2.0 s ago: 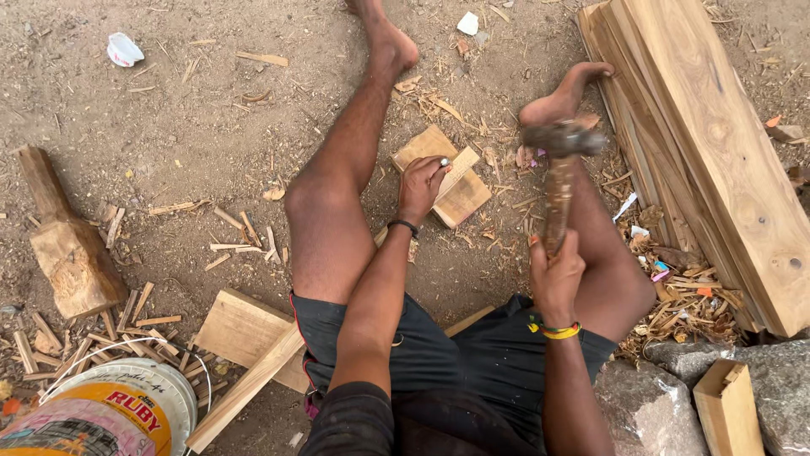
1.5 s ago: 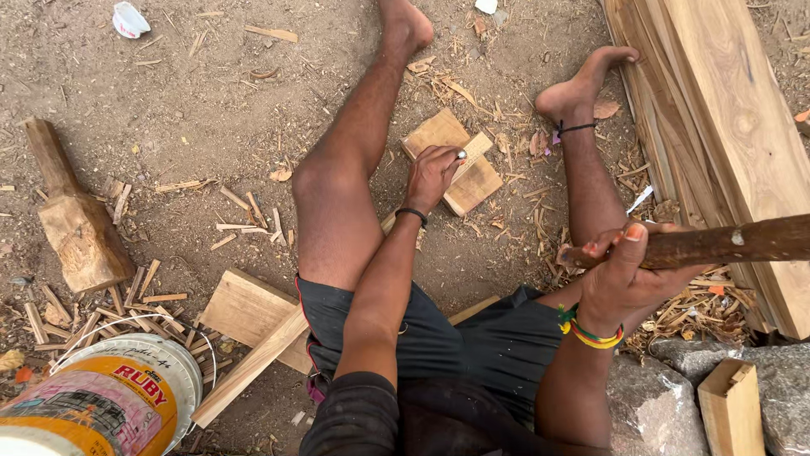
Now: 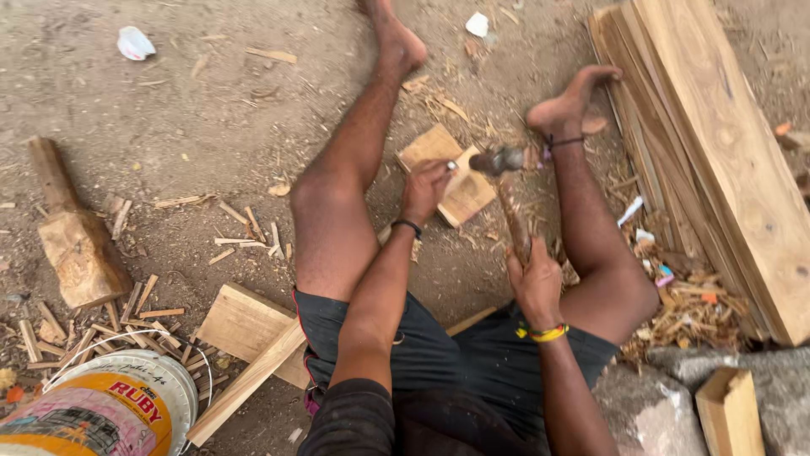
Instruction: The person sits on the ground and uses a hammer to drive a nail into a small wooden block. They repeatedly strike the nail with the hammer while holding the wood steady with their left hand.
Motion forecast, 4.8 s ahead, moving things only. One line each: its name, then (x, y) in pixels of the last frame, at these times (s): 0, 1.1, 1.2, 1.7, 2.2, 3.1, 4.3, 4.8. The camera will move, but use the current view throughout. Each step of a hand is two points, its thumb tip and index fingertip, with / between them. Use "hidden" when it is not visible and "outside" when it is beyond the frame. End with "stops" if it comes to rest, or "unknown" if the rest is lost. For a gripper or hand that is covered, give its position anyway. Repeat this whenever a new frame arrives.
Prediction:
ball-peen hammer with wooden handle: (511, 209) (564, 193) (604, 186) (677, 204) (543, 203) (494, 215) (636, 187) (499, 212)
right hand: (511, 252)/(525, 244) (534, 242)/(547, 248) (553, 233)/(566, 237) (574, 234)/(594, 234) (523, 255)/(540, 257) (503, 257)/(519, 249) (556, 239)/(575, 239) (502, 260)/(519, 259)

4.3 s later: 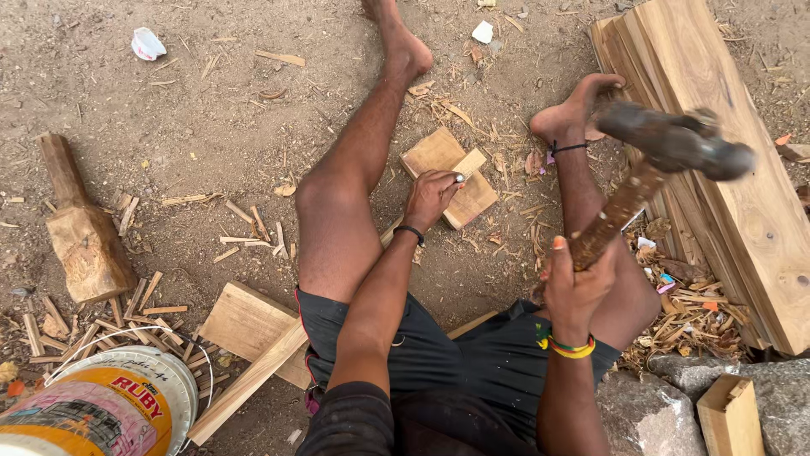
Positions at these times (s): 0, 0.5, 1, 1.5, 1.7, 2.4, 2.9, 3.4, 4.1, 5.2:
ball-peen hammer with wooden handle: (639, 187) (502, 213) (598, 195) (501, 218) (510, 208) (570, 212) (654, 197) (572, 211) (520, 235) (512, 234)
slim metal chisel: (457, 180) (460, 183) (444, 176) (449, 182) (444, 177) (453, 177) (450, 181) (454, 184) (438, 173) (462, 155)
long narrow wooden strip: (387, 237) (387, 237) (387, 237) (387, 237) (387, 237) (387, 237) (387, 237) (387, 237) (387, 237) (403, 218)
left hand: (458, 186)/(459, 179) (457, 189)/(460, 179) (444, 180)/(447, 173) (449, 185)/(450, 177) (446, 183)/(445, 176) (451, 183)/(453, 172) (451, 186)/(451, 179) (454, 189)/(455, 181) (439, 177)/(433, 173) (462, 161)/(460, 154)
right hand: (559, 238)/(578, 239) (504, 260)/(521, 260) (542, 244)/(559, 250) (498, 254)/(517, 250) (505, 257)/(523, 251) (522, 246)/(542, 249) (568, 239)/(588, 238) (530, 247)/(561, 248) (505, 261)/(503, 261) (499, 254)/(502, 255)

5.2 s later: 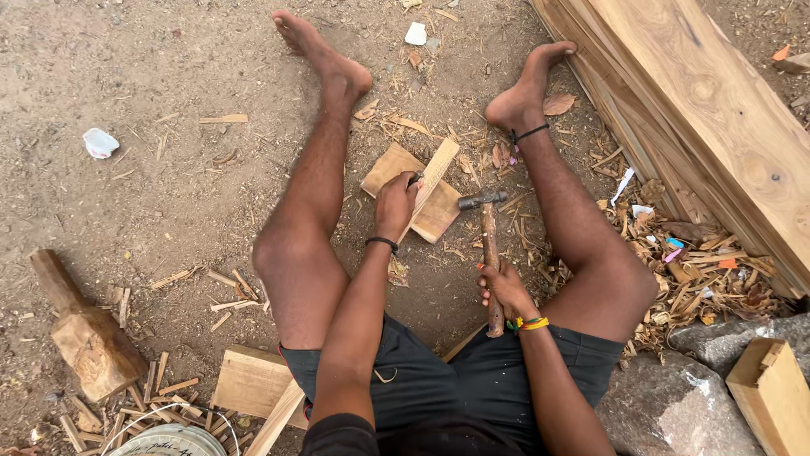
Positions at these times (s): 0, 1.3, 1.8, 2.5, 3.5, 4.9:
ball-peen hammer with wooden handle: (489, 243) (578, 190) (524, 216) (566, 201) (638, 209) (513, 198)
right hand: (479, 267)/(485, 266) (525, 261)/(538, 253) (492, 272)/(507, 275) (501, 261)/(522, 255) (525, 249)/(547, 242) (504, 256)/(516, 251)

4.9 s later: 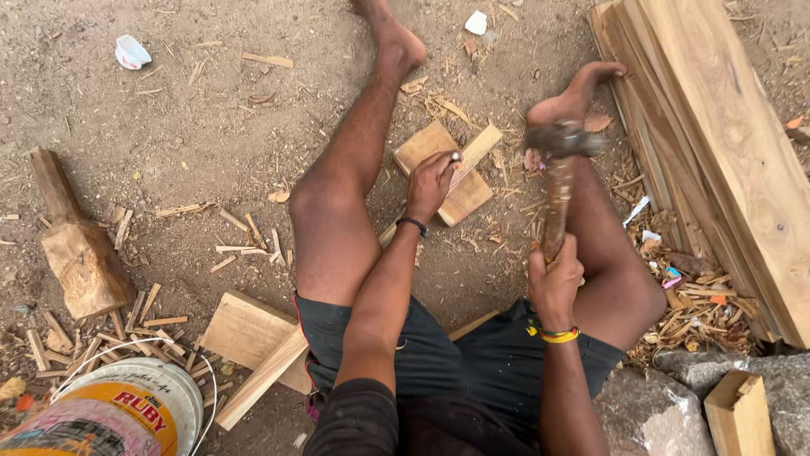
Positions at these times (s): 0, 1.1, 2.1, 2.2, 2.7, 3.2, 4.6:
ball-peen hammer with wooden handle: (558, 190) (524, 187) (534, 197) (574, 190) (629, 210) (524, 203) (595, 201)
slim metal chisel: (453, 160) (444, 165) (449, 167) (453, 167) (463, 172) (464, 173) (445, 168)
right hand: (537, 244)/(550, 242) (507, 242)/(524, 242) (512, 248)/(525, 251) (526, 242)/(539, 245) (547, 241)/(564, 241) (511, 256)/(524, 257) (530, 244)/(543, 245)

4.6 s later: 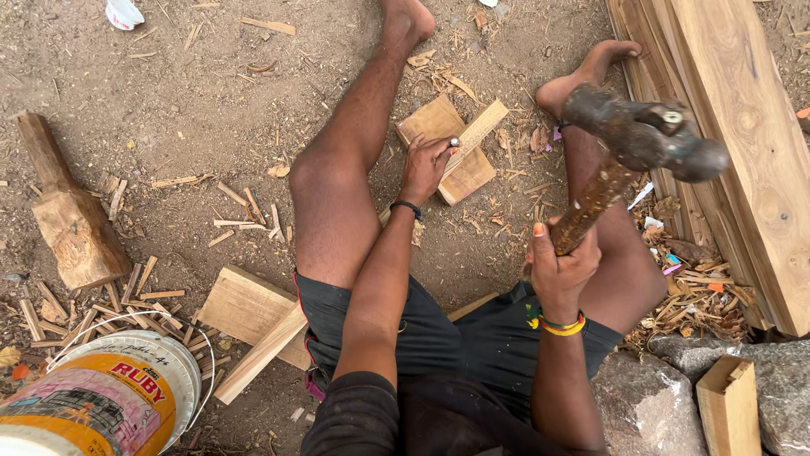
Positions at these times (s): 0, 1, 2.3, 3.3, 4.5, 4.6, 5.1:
ball-peen hammer with wooden handle: (610, 180) (557, 160) (656, 180) (512, 211) (505, 220) stops
slim metal chisel: (452, 144) (446, 140) (457, 151) (450, 142) (459, 126) stops
long narrow wooden strip: (385, 218) (385, 218) (385, 218) (385, 218) (400, 207) (396, 208) (420, 198)
left hand: (451, 149)/(456, 139) (448, 146)/(449, 132) (458, 158)/(460, 146) (452, 147)/(454, 139) (480, 151)/(459, 129) (476, 145)/(457, 129) (458, 131)/(461, 118)
right hand: (540, 223)/(553, 224) (521, 218)/(533, 224) (565, 219)/(578, 218) (498, 244)/(502, 245) stops

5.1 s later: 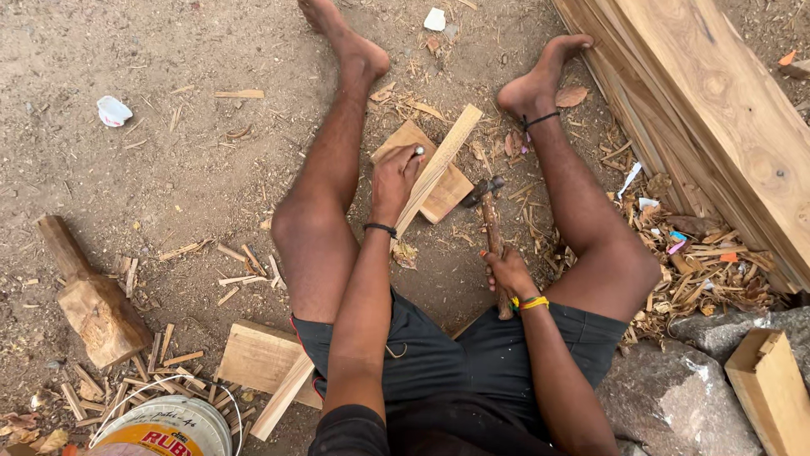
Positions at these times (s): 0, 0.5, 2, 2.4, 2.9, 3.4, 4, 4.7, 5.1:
ball-peen hammer with wooden handle: (492, 231) (493, 233) (475, 199) (538, 166) (623, 191) (576, 162) (475, 203) (667, 221) (496, 185)
slim metal chisel: (416, 153) (428, 164) (433, 171) (433, 163) (435, 166) (433, 164) (434, 175) (422, 169) (426, 169)
long narrow wooden strip: (396, 229) (371, 249) stops
left hand: (420, 160)/(421, 147) (429, 169)/(431, 159) (429, 176)/(431, 166) (432, 170)/(433, 158) (431, 172)/(435, 160) (434, 170)/(435, 160) (437, 178)/(440, 169) (423, 174)/(423, 165) (425, 176)/(426, 165)
right hand: (484, 254)/(490, 260) (483, 255)/(491, 259) (484, 234)/(502, 230) (503, 226)/(518, 227) (528, 225)/(547, 224) (522, 220)/(538, 219) (496, 239)/(513, 233) (561, 231)/(584, 226) (492, 228)/(512, 227)

